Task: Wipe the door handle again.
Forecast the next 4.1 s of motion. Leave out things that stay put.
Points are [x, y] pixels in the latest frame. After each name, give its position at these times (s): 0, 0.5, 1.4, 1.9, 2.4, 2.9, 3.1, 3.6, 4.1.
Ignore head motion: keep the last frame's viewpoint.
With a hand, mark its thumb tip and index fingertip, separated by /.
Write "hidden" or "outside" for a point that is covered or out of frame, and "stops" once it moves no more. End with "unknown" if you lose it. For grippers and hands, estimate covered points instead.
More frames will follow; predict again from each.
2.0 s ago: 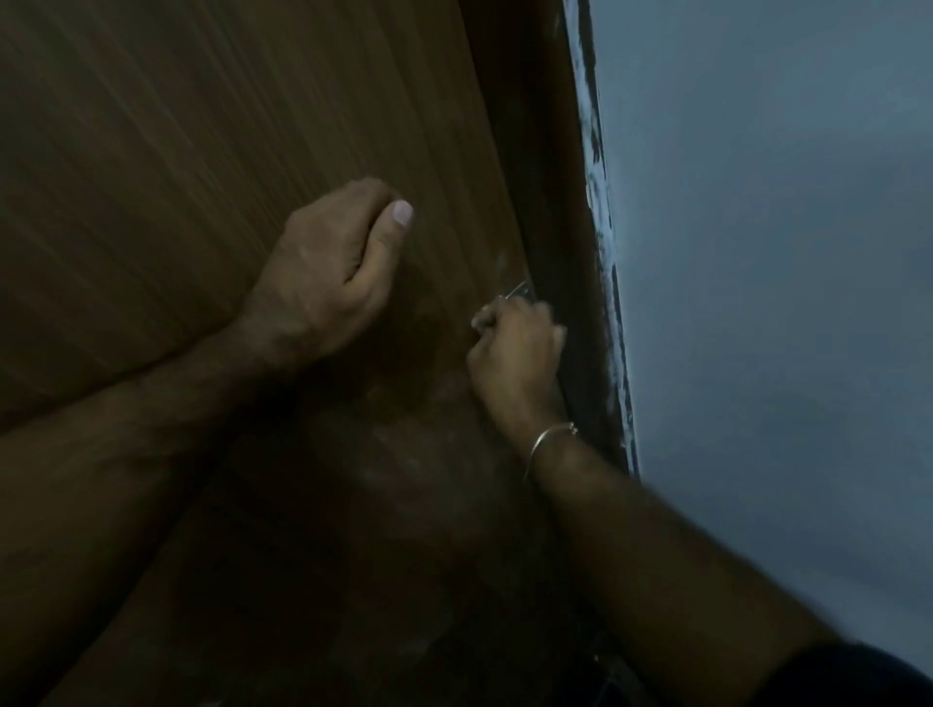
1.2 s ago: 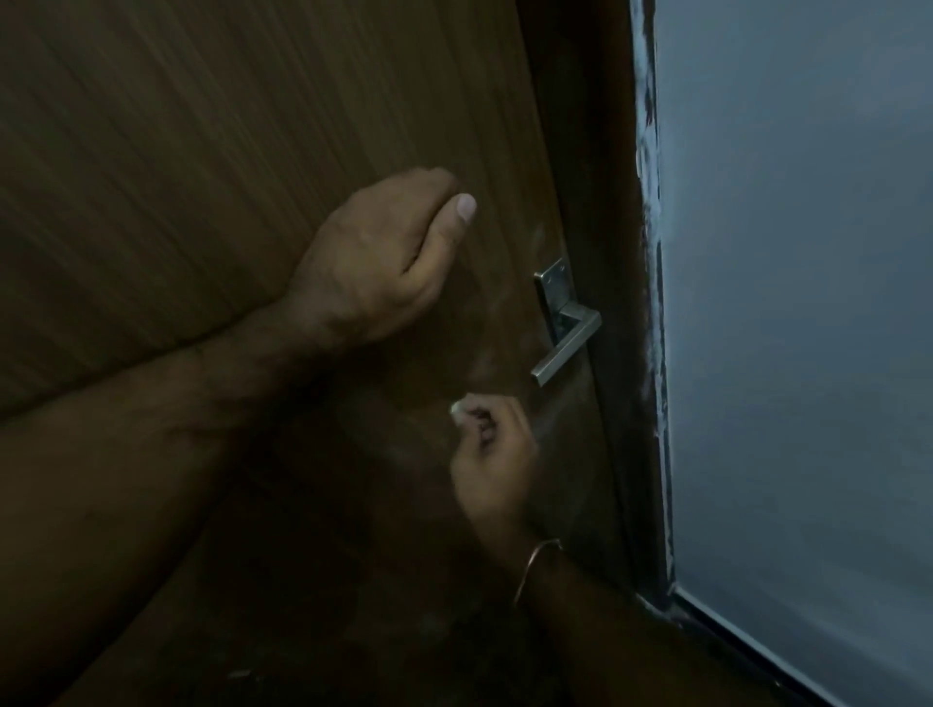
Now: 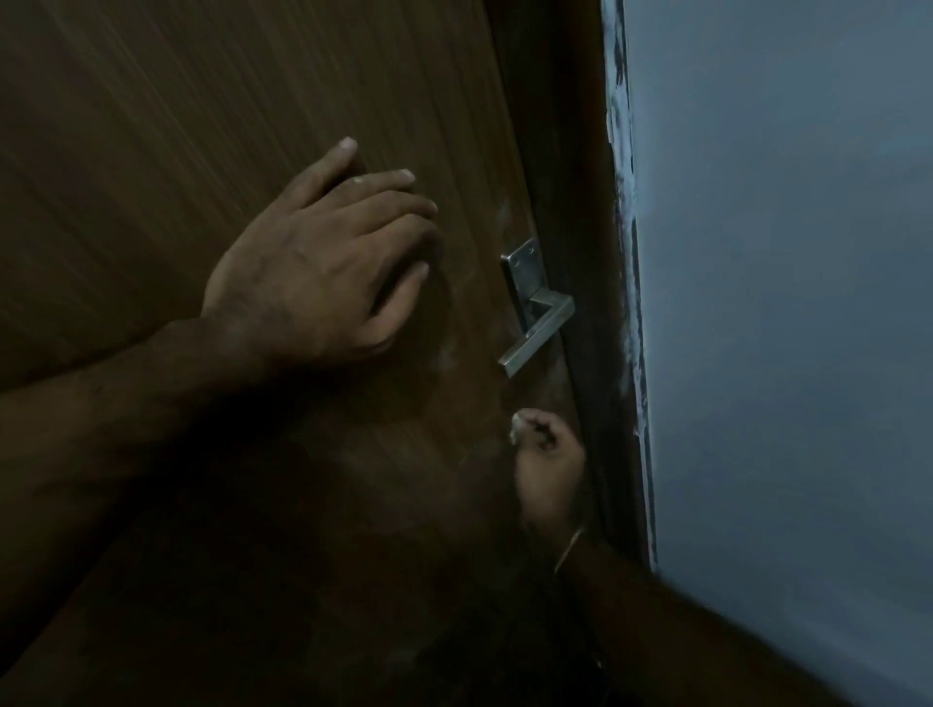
crumpled pale green tissue: [516, 427] [557, 355] [453, 332] [529, 371] [516, 381] [423, 466] [306, 487] [507, 352] [499, 214]
left hand: [427, 266]/[434, 227] [429, 262]/[436, 228] [413, 264]/[419, 236] [409, 268]/[412, 237] [415, 278]/[414, 245] [416, 280]/[417, 251] [415, 279]/[416, 250] [412, 277]/[428, 256] [416, 266]/[449, 235]
right hand: [525, 415]/[526, 402] [556, 350]/[560, 332] [450, 348]/[461, 325] [527, 368]/[531, 356] [519, 388]/[519, 369] [425, 478]/[419, 466] [332, 496]/[302, 499] [505, 373]/[518, 354] [496, 226]/[500, 194]

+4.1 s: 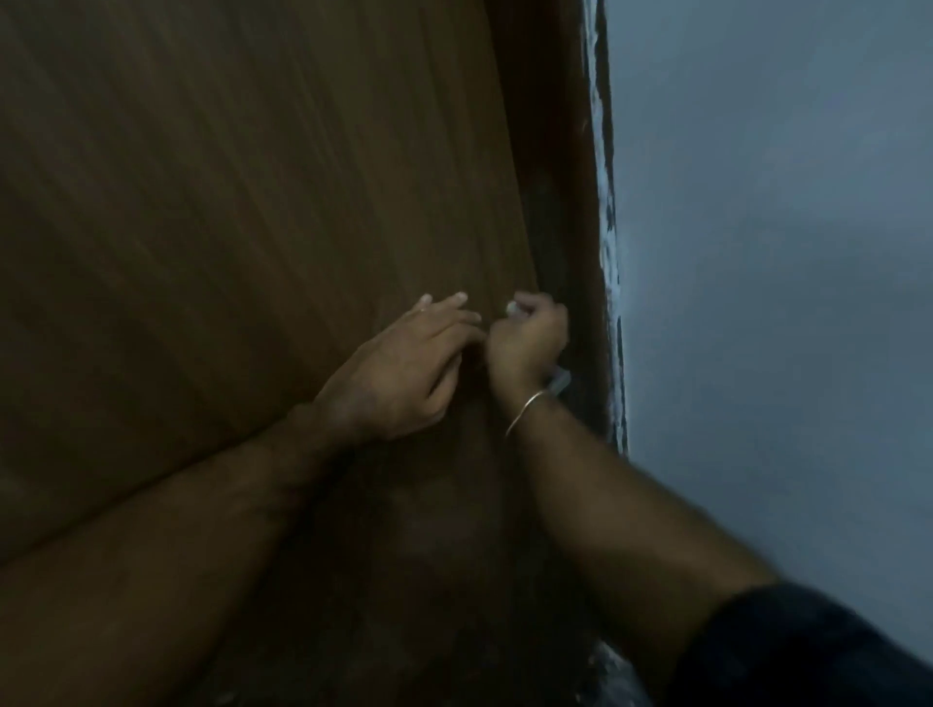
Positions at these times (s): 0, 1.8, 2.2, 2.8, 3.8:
crumpled pale green tissue: [515, 309] [392, 331] [415, 363] hidden [471, 430]
left hand: [458, 360]/[481, 336] [461, 482]/[449, 483] unknown
right hand: [512, 318]/[516, 294] [416, 326]/[398, 319] [439, 364]/[427, 357] [391, 400]/[383, 383] [473, 425]/[479, 416]

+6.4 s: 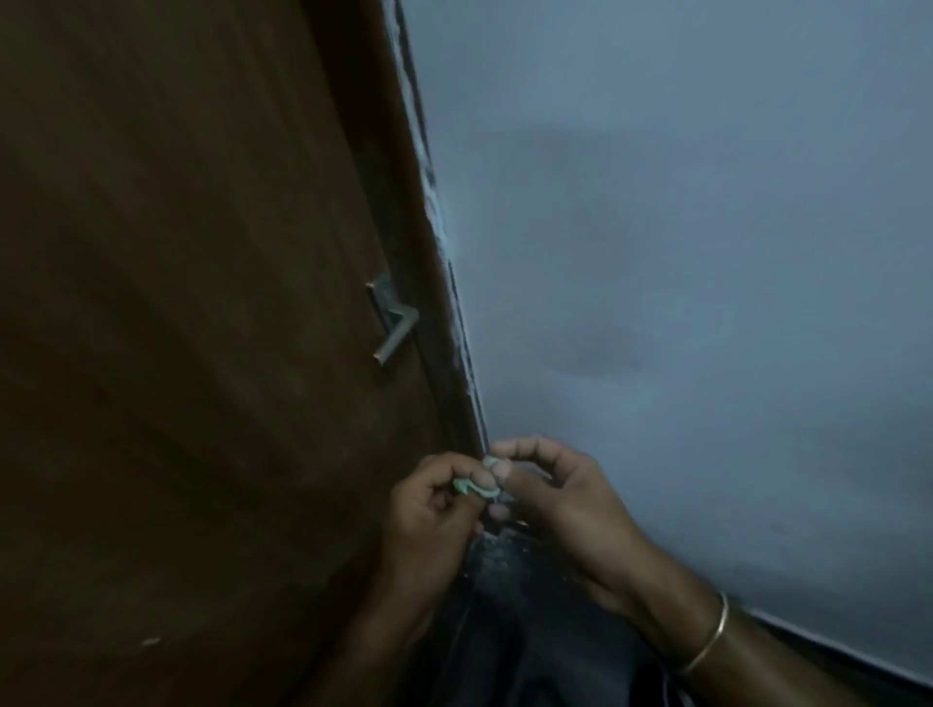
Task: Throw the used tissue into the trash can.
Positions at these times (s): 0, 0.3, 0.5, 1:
crumpled pale green tissue: [480, 483] [561, 511] [587, 517] [756, 661]
left hand: [484, 487]/[488, 488] [536, 518]/[548, 518] [588, 541]/[570, 506] [718, 671]/[736, 655]
right hand: [491, 468]/[490, 456] [564, 520]/[590, 475] [596, 545]/[622, 511] [742, 664]/[741, 649]

